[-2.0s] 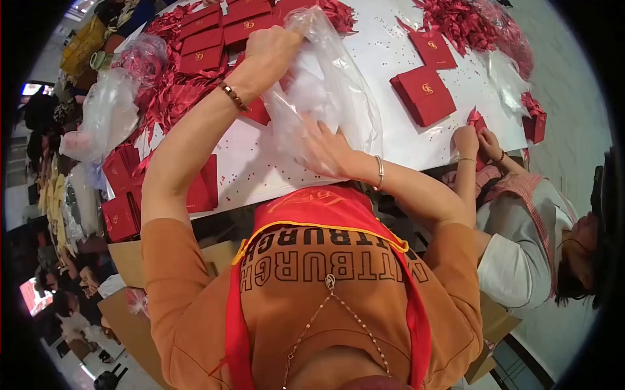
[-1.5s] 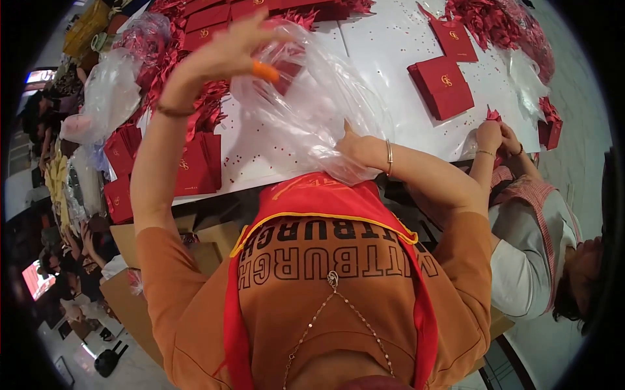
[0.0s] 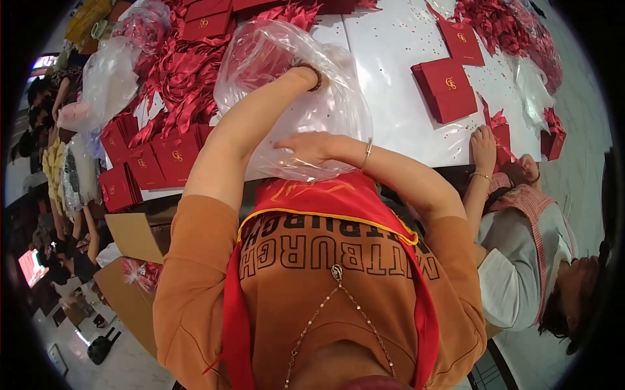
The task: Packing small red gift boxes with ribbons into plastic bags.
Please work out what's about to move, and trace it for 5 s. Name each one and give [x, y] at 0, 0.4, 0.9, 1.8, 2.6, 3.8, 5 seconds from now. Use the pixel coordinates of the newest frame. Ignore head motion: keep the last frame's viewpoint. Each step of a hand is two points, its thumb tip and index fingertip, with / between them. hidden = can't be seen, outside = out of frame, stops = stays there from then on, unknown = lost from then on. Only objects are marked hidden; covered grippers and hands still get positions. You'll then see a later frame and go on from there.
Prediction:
clear plastic bag: [295, 102] [300, 109] [303, 109] [313, 108] [307, 108] stops
stack of red ribboned gift bags: [266, 51] [266, 51] [266, 51] [276, 60] [266, 45] [256, 42] [256, 46]
left hand: [331, 67]/[334, 61] [327, 69]/[326, 74] [330, 72]/[332, 61] [276, 54]/[269, 46] [265, 48]/[260, 20] [254, 67]/[207, 35] [256, 64]/[231, 38]
right hand: [286, 165]/[279, 142] [310, 178]/[306, 166] [309, 167]/[317, 157] [323, 162]/[317, 160] [293, 144]/[280, 131] [284, 60]/[275, 1] [274, 62]/[278, 11]

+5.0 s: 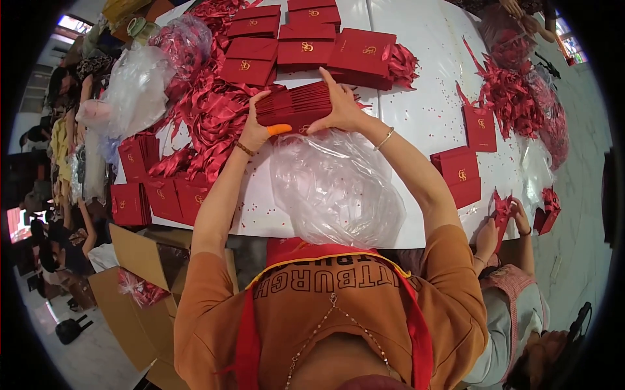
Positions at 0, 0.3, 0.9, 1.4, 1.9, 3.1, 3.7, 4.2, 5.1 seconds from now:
clear plastic bag: [335, 189] [335, 189] [335, 189] [335, 189] [337, 180] [332, 158] [329, 172] [319, 179] [321, 188]
stack of red ribboned gift bags: [293, 107] [292, 104] [312, 100] [317, 98] [301, 104] [312, 222] [294, 171] [323, 161] [305, 137]
left hand: [291, 127]/[270, 91] [288, 129]/[267, 89] [310, 114]/[310, 85] [306, 116]/[315, 80] [296, 104]/[299, 71] [312, 208]/[322, 200] [267, 165]/[280, 159] [302, 157]/[313, 152] [279, 129]/[291, 124]
right hand: [309, 131]/[322, 75] [308, 130]/[321, 72] [311, 121]/[324, 83] [314, 120]/[323, 77] [349, 210]/[343, 191] [347, 144]/[347, 129] [328, 170]/[325, 164] [305, 228]/[296, 202] [330, 235]/[319, 210]

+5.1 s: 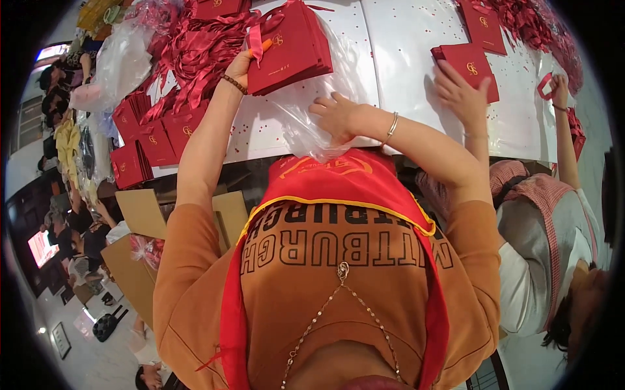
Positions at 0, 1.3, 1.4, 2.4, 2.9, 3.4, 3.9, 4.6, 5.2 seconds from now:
clear plastic bag: [314, 97] [317, 99] [314, 98] [302, 66] [317, 93] [315, 84] stops
stack of red ribboned gift bags: [289, 51] [318, 91] [316, 92] [322, 99] [322, 101] [319, 101] [321, 96] [322, 95] [319, 91]
left hand: [260, 48]/[272, 41] [302, 82]/[301, 71] [299, 85]/[296, 74] [304, 92]/[293, 83] [307, 85]/[305, 79] [306, 89]/[299, 80] [303, 89]/[288, 80] [314, 79]/[312, 86] [307, 94]/[295, 71]
right hand: [332, 148]/[317, 123] [328, 154]/[327, 147] [336, 149]/[336, 145] outside [350, 165]/[349, 157] [313, 86]/[303, 81] [302, 46]/[309, 42] [320, 83]/[349, 65] [308, 105]/[348, 63]

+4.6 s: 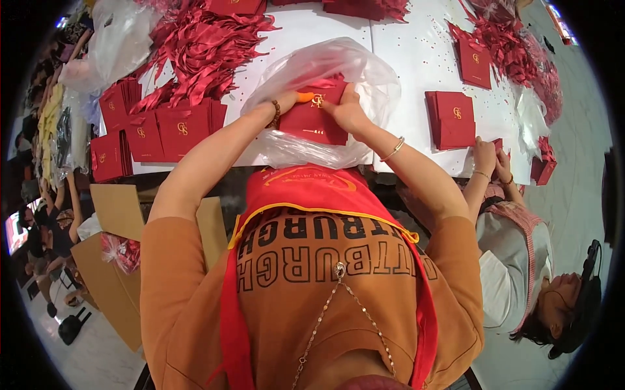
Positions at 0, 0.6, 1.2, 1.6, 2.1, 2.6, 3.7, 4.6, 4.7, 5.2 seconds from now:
stack of red ribboned gift bags: [353, 8] [353, 8] [353, 8] [353, 8] [353, 8] [357, 1] [349, 26] [340, 28] [341, 25] [351, 25]
left hand: [317, 97]/[311, 103] [309, 111]/[297, 86] [293, 125]/[320, 92] [309, 122]/[331, 99] outside outside [335, 27]/[350, 4] outside/[331, 4] outside [344, 24]/outside
right hand: [320, 102]/[348, 87] [305, 121]/[348, 86] [329, 104]/[337, 86] [353, 92]/[343, 99] [351, 15]/[352, 25] [358, 0]/[370, 3] [357, 36]/outside [351, 39]/[381, 6] [352, 37]/[381, 5] [353, 38]/[374, 14]

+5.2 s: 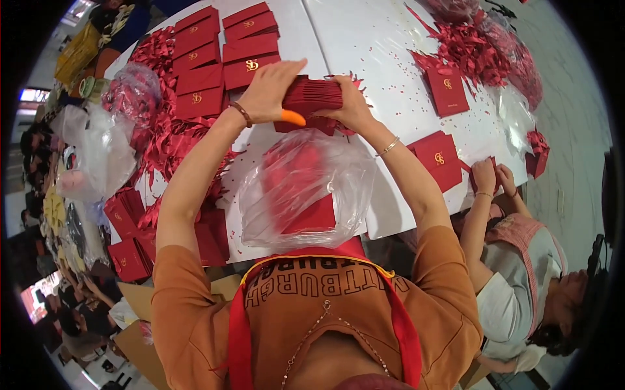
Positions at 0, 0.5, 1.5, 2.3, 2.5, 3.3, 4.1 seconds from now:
clear plastic bag: [307, 190] [307, 190] [307, 190] [307, 190] [307, 190] [310, 167] [301, 178]
stack of red ribboned gift bags: [312, 100] [309, 106] [292, 41] [163, 181] [225, 225] [298, 187] [295, 179]
left hand: [304, 108]/[304, 60] [290, 109]/[302, 83] [247, 6]/outside [92, 167]/[99, 145] [155, 211]/[164, 188] [280, 190]/[290, 190] [279, 176]/[287, 180]
right hand: [318, 114]/[331, 79] [316, 106]/[315, 95] [325, 15]/outside [303, 223]/[304, 216] [311, 215]/[309, 205] [303, 208]/[300, 187] [315, 247]/[327, 238]

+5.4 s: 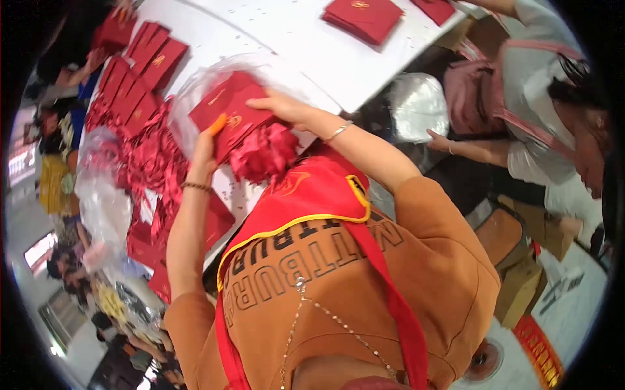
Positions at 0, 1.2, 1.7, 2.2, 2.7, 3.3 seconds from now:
clear plastic bag: [234, 102] [234, 102] [234, 102] [234, 102] [250, 112] [241, 126]
left hand: [224, 116]/[233, 114] [232, 109]/[240, 109] [228, 111]/[230, 106] [243, 112]/[238, 89] [249, 115]/[240, 91] [252, 111]/[241, 88]
right hand: [250, 102]/[247, 98] [240, 78]/[237, 95] [235, 105]/[251, 89] [235, 100]/[248, 96] [299, 122]/[301, 121] [289, 188]/[286, 179]

